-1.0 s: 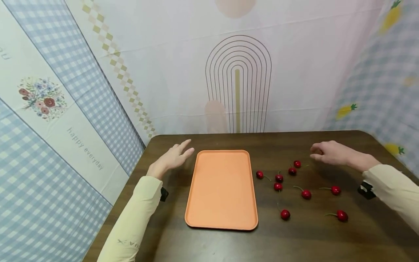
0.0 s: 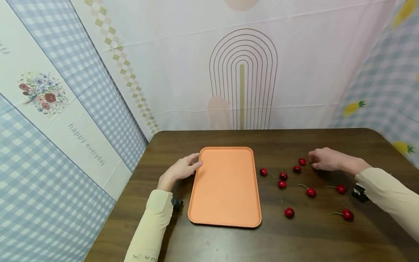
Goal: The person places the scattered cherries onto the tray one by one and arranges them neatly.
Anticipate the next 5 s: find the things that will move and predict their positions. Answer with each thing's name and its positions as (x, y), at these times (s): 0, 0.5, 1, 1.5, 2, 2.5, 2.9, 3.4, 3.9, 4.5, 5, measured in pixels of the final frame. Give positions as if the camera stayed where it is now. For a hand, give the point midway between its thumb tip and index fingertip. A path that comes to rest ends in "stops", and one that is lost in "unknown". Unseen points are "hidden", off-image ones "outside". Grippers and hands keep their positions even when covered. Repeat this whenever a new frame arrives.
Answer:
red cherry with stem: (302, 162) (303, 159) (302, 161) (290, 155) (265, 154) (248, 152) (234, 157) (220, 165) (215, 166) (213, 166) (221, 159)
left hand: (204, 158) (203, 167) stops
right hand: (312, 165) (314, 165) (313, 166) (301, 157) (278, 152) (260, 151) (246, 155) (230, 161) (226, 166) (225, 169) (225, 162)

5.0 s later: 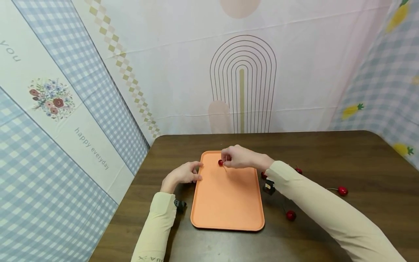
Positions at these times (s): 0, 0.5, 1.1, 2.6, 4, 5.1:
red cherry with stem: (264, 175) (264, 175) (264, 175) (264, 172) (236, 161) (237, 160)
right hand: (227, 164) (246, 161) (265, 165) (271, 173) (241, 164) (241, 161)

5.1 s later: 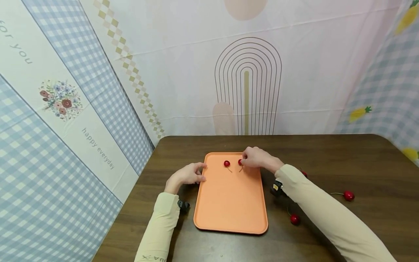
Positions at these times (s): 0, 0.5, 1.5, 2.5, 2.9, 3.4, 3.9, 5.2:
red cherry with stem: (287, 191) (287, 191) (287, 191) (286, 190) (287, 192) (271, 170) (256, 159) (253, 162)
right hand: (245, 164) (256, 158) (287, 186) (295, 197) (296, 198) (280, 177) (265, 165) (257, 167)

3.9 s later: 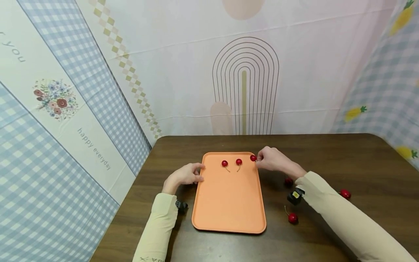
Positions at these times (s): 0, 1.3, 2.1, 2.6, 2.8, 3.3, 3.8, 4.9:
red cherry with stem: (293, 218) (293, 218) (293, 218) (293, 218) (293, 218) (293, 218) (287, 217) (261, 182)
right hand: (262, 164) (254, 166) (256, 164) (270, 163) (276, 174) (283, 203) (292, 213) (269, 186)

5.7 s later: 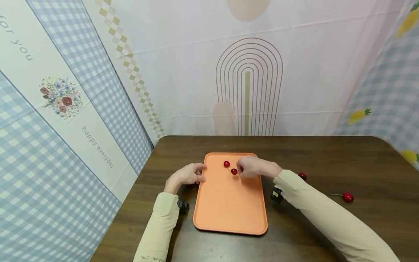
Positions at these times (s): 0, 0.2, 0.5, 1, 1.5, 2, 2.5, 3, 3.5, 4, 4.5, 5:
dark red cherry with stem: (291, 184) (291, 184) (291, 184) (291, 184) (291, 184) (291, 184) (291, 184) (291, 184) (285, 183) (271, 171) (254, 168) (243, 173)
right hand: (244, 174) (240, 174) (239, 175) (239, 174) (246, 166) (275, 159) (288, 170) (289, 179) (290, 181) (278, 172) (262, 169) (251, 173)

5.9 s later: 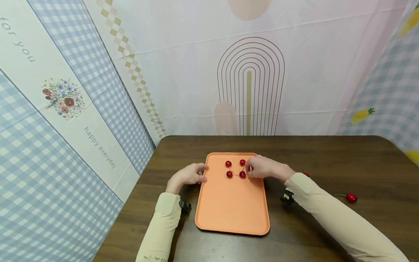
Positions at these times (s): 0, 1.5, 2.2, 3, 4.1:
dark red cherry with stem: (306, 175) (306, 175) (303, 177) (288, 160) (257, 167)
right hand: (250, 174) (306, 173) (310, 180) (297, 165) (264, 173)

